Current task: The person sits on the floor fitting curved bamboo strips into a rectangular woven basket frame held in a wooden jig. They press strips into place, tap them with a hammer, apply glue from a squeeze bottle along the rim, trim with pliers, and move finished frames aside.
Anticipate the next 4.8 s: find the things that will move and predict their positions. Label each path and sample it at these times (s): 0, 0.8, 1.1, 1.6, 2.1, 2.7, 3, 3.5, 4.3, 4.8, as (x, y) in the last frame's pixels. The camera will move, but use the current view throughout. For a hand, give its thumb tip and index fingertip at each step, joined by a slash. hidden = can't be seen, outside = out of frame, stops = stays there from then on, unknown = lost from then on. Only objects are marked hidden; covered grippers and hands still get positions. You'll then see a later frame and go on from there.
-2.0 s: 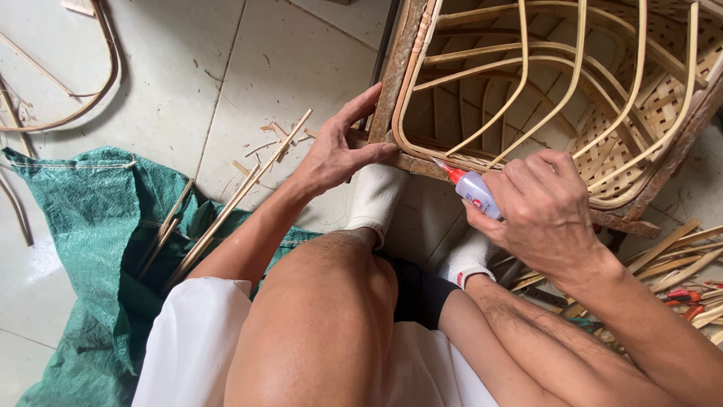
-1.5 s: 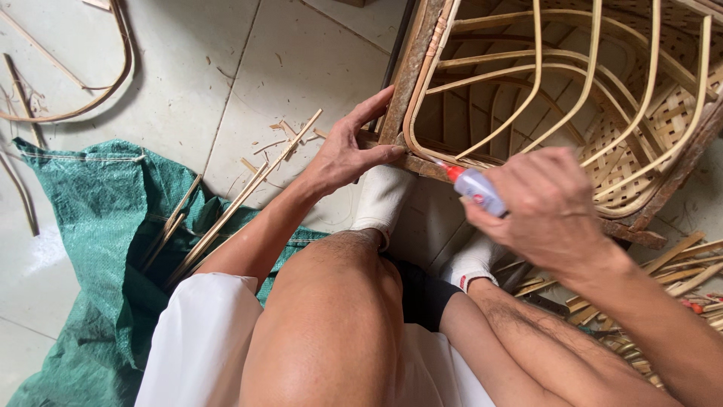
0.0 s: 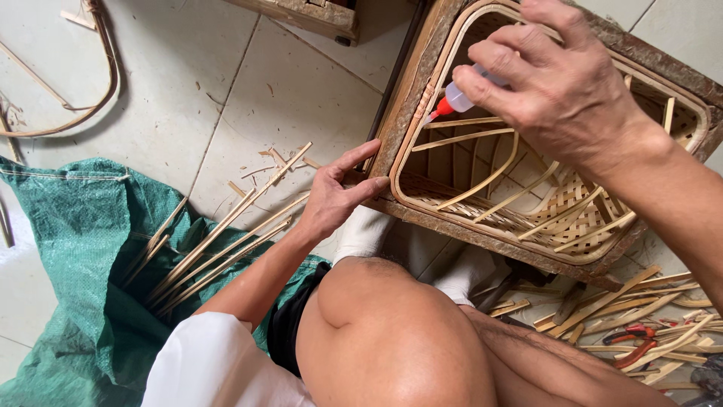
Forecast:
small glue squeeze bottle with red cap: (464, 93) (480, 56) (511, 10) outside (591, 62) (590, 78) (607, 94) (627, 116) (717, 166) (682, 204)
reddish-brown wooden jig with woven basket: (540, 141) (538, 138) (539, 138) (538, 142) (531, 146) (528, 148) (525, 152) (508, 154) (468, 152) (457, 145)
left hand: (383, 184)/(377, 142) (381, 186)/(376, 145) (380, 187)/(376, 146) (377, 189)/(372, 149) (373, 192)/(369, 151) (370, 192)/(366, 150) (366, 194)/(363, 152) (356, 194)/(354, 153) (336, 193)/(335, 151) (328, 192)/(327, 150)
right hand: (486, 82)/(471, 68) (505, 35)/(500, 25) outside outside (568, 79)/(604, 44) (571, 91)/(608, 66) (593, 108)/(631, 86) (620, 126)/(655, 113) (701, 175)/outside (665, 210)/(677, 207)

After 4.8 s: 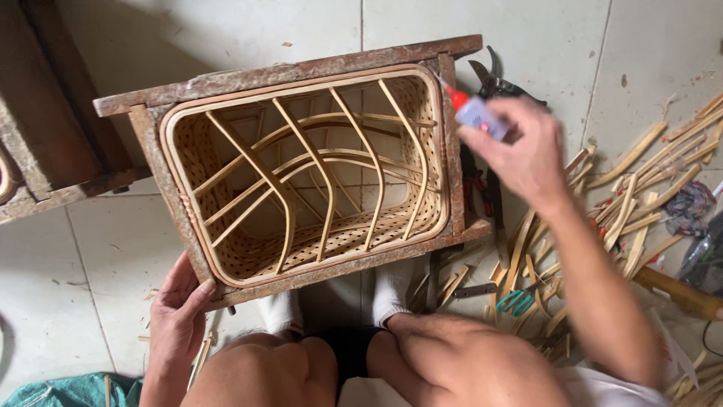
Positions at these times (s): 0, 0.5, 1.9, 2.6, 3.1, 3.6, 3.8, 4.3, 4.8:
small glue squeeze bottle with red cap: (477, 116) (460, 155) (473, 259) (468, 247) (452, 249) (419, 244) (416, 243) (378, 237) (341, 228)
reddish-brown wooden jig with woven basket: (307, 173) (301, 175) (309, 159) (321, 148) (334, 145) (347, 143) (349, 140) (350, 131) (346, 122)
left hand: (209, 286)/(195, 250) (205, 286)/(196, 250) (213, 263)/(193, 234) (209, 218)/(191, 187) (218, 230)/(200, 183) (224, 225)/(207, 181) (228, 224)/(207, 180) (233, 218)/(211, 174) (239, 215)/(216, 169)
right hand: (466, 130)/(478, 120) (469, 152)/(455, 163) (471, 270)/(471, 259) (473, 258)/(476, 234) (459, 258)/(459, 235) (425, 254)/(424, 231) (417, 251)/(416, 231) (382, 245)/(381, 225) (342, 238)/(344, 216)

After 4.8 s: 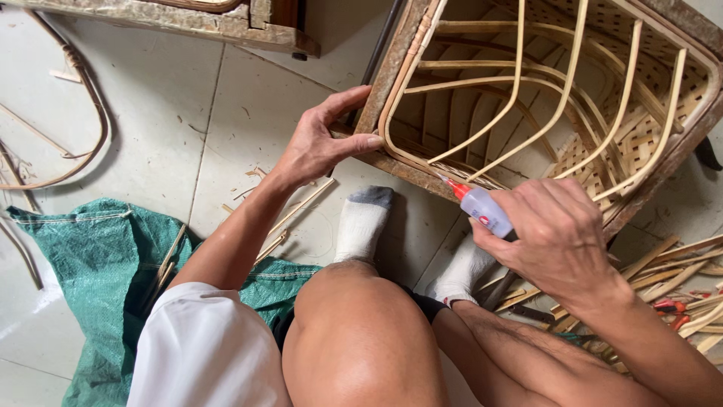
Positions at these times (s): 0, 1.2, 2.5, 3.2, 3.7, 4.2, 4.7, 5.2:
small glue squeeze bottle with red cap: (483, 209) (446, 48) outside (700, 13) (635, 3) (683, 52) outside outside
reddish-brown wooden jig with woven basket: (542, 102) (553, 82) (551, 83) (535, 94) (542, 95) (543, 98) (543, 111) (541, 115)
left hand: (376, 146)/(367, 88) (368, 107)/(378, 90) (361, 115)/(372, 96) (348, 120)/(359, 103) (343, 119)/(353, 104) (335, 118)/(346, 105) (312, 113)/(321, 104) (301, 110)/(308, 100)
right hand: (478, 220)/(495, 199) (474, 43)/(456, 26) outside (648, 47)/(707, 4) (596, 40)/outside (639, 73)/(678, 52) (684, 125)/outside (699, 132)/outside

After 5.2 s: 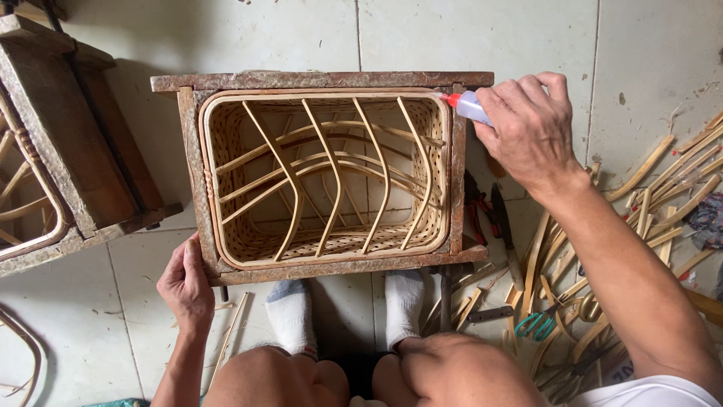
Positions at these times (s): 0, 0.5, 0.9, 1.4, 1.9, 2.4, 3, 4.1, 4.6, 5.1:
small glue squeeze bottle with red cap: (471, 106) (499, 219) (469, 186) (464, 174) (552, 153) (552, 143) (558, 138) stops
reddish-brown wooden jig with woven basket: (325, 175) (330, 175) (334, 170) (334, 170) (334, 170) (337, 157) (339, 158) (306, 153) stops
weathered wooden jig with woven basket: (40, 153) (40, 153) (40, 153) (40, 153) (40, 153) (40, 153) (40, 153) outside outside outside
left hand: (191, 246)/(197, 233) (176, 252)/(182, 238) (189, 321)/(197, 304) (222, 328)/(226, 318) (200, 269)/(186, 253) (232, 223)/(188, 208) (227, 230)/(196, 215) outside outside outside
right hand: (476, 113)/(483, 100) (495, 221)/(482, 215) (466, 188)/(453, 197) (467, 172)/(452, 186) (543, 160)/(545, 153) (552, 130)/(547, 130) (527, 202)/(543, 191) unknown

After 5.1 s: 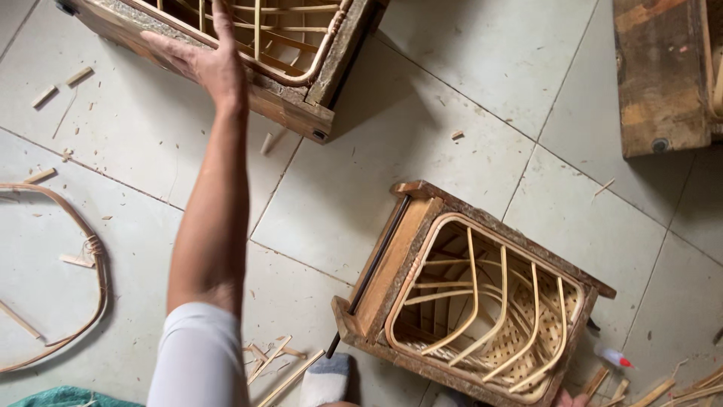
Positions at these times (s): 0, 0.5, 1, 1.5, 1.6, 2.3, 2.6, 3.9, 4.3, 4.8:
reddish-brown wooden jig with woven basket: (480, 303) (484, 295) (371, 287) (268, 275) (267, 272) (231, 262) (186, 253) (167, 244) stops
weathered wooden jig with woven basket: (249, 23) (227, 29) stops
left hand: (214, 0)/(133, 25) (393, 248)/(376, 239) (226, 272)/(241, 271) (120, 289)/(89, 277) (131, 309)/(103, 295) (141, 368)/(127, 360) (209, 310)/(158, 331) (416, 128)/(398, 97) (410, 141)/(394, 112) (407, 150)/(389, 118)

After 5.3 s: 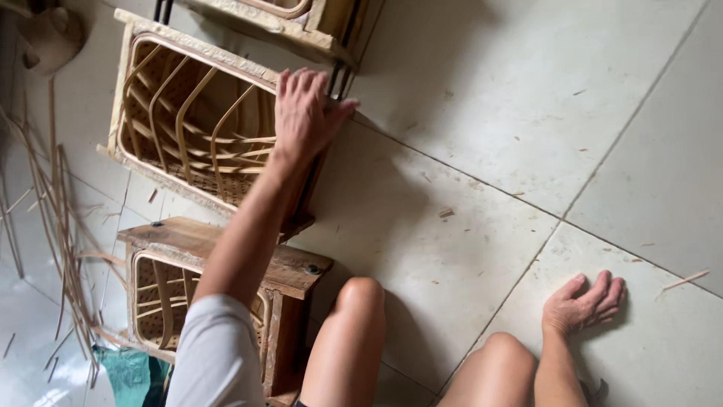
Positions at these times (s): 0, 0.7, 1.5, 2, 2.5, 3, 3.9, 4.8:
weathered wooden jig with woven basket: (209, 124) (190, 144) (179, 145) stops
pale wooden jig with woven basket: (288, 17) (288, 17) outside (398, 24) (476, 136) (487, 167) outside outside
left hand: (357, 111)/(330, 86) (319, 154)/(294, 140) outside (382, 82)/(370, 99) (434, 256)/(432, 237) (449, 241)/(450, 228) (421, 327)/(453, 341) (395, 330)/(365, 267)
right hand: (583, 269)/(610, 264) (589, 276)/(614, 272) (583, 277)/(609, 272) (576, 274)/(604, 269) (529, 284)/(588, 246) (568, 246)/(606, 205) outside outside

